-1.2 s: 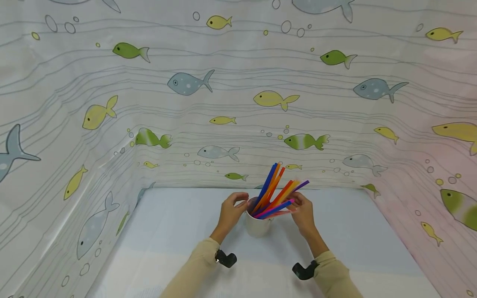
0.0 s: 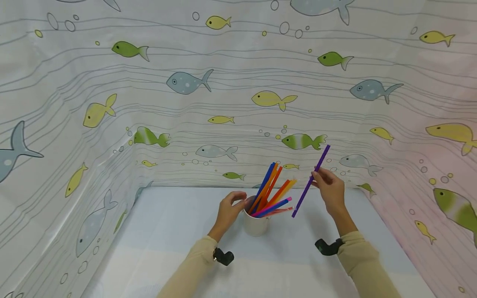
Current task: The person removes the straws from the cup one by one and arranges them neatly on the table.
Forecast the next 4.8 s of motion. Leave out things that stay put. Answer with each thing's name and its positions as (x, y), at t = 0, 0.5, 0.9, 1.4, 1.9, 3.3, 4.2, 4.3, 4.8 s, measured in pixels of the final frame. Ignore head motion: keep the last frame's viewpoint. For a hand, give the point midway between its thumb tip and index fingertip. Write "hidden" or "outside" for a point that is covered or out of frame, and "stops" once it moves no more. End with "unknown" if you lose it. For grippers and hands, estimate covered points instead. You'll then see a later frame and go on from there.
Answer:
purple straw: (311, 181) (299, 214) (293, 225) (289, 229) (290, 230) stops
red straw: (268, 192) (268, 192) (268, 192) (268, 192) (268, 192) (268, 191) (291, 171) (302, 163) (306, 188)
right hand: (312, 172) (295, 200) (289, 210) (285, 216) (283, 218) (270, 193) (292, 168) (300, 163) (307, 177)

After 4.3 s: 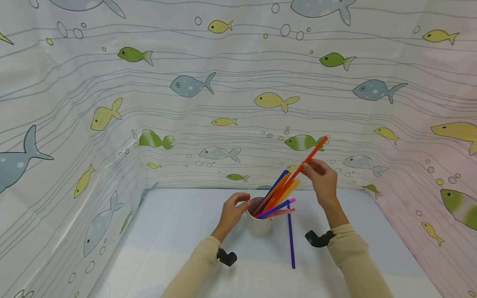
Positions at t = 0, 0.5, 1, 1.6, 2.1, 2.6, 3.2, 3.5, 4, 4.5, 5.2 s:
red straw: (304, 164) (309, 189) (299, 224) (296, 231) (296, 233) stops
pink straw: (273, 211) (273, 211) (273, 211) (273, 211) (273, 211) (273, 211) (274, 210) (273, 210) (280, 199) (316, 170) (302, 216)
right hand: (303, 164) (310, 178) (296, 211) (292, 218) (290, 220) (290, 209) (276, 212) (272, 213) (277, 200) (316, 169) (299, 202)

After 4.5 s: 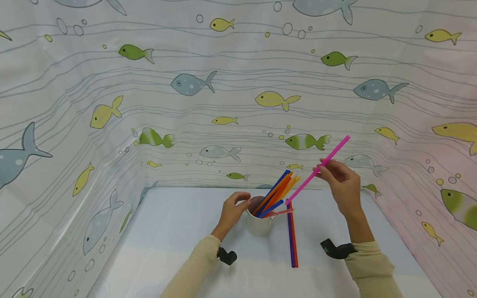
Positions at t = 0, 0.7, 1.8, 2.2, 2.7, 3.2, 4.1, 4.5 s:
pink straw: (317, 170) (303, 215) (299, 231) stops
orange straw: hidden hidden hidden hidden (276, 194) (277, 195) (274, 193) (285, 183)
right hand: (318, 168) (299, 201) (293, 218) (292, 217) (283, 193) (277, 196) (274, 194) (284, 182)

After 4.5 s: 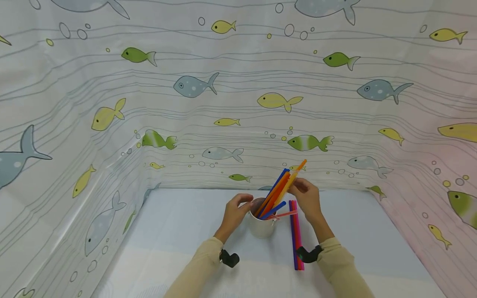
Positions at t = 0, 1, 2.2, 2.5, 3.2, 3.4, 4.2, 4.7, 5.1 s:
orange straw: (288, 185) (308, 203) (303, 232) stops
orange straw: hidden (281, 196) (281, 196) (281, 196) (281, 196) (281, 196) (279, 197) (290, 183) (315, 175)
right hand: (287, 183) (308, 189) (298, 218) (297, 219) (285, 195) (281, 195) (276, 197) (289, 183) (317, 173)

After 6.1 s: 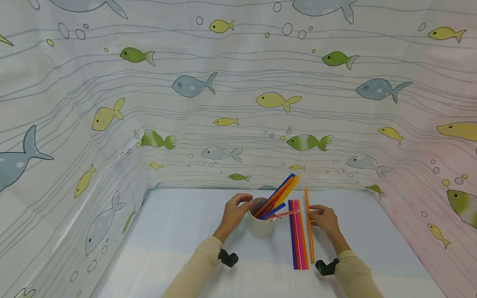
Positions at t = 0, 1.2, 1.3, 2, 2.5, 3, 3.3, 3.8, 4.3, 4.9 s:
orange straw: (309, 225) (305, 233) stops
blue straw: hidden hidden hidden (274, 196) (274, 196) (273, 193) (273, 194) (273, 193) (291, 183) (319, 176)
right hand: (306, 210) (301, 220) (301, 220) (285, 195) (278, 198) (275, 196) (275, 194) (275, 194) (291, 183) (320, 174)

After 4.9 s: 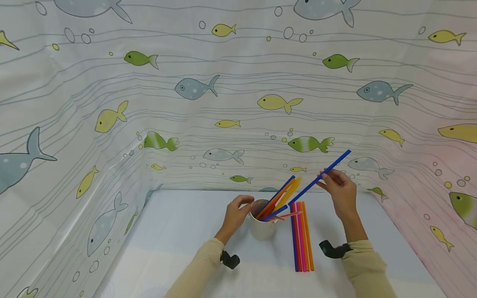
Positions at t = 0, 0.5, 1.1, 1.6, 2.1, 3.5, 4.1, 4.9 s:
blue straw: (320, 177) (316, 203) (314, 226) (312, 231) (311, 234) stops
red straw: (277, 199) (277, 199) (277, 199) (277, 199) (277, 199) (277, 199) (276, 199) (301, 184)
right hand: (321, 175) (316, 192) (310, 212) (308, 218) (307, 220) (279, 198) (277, 199) (302, 183)

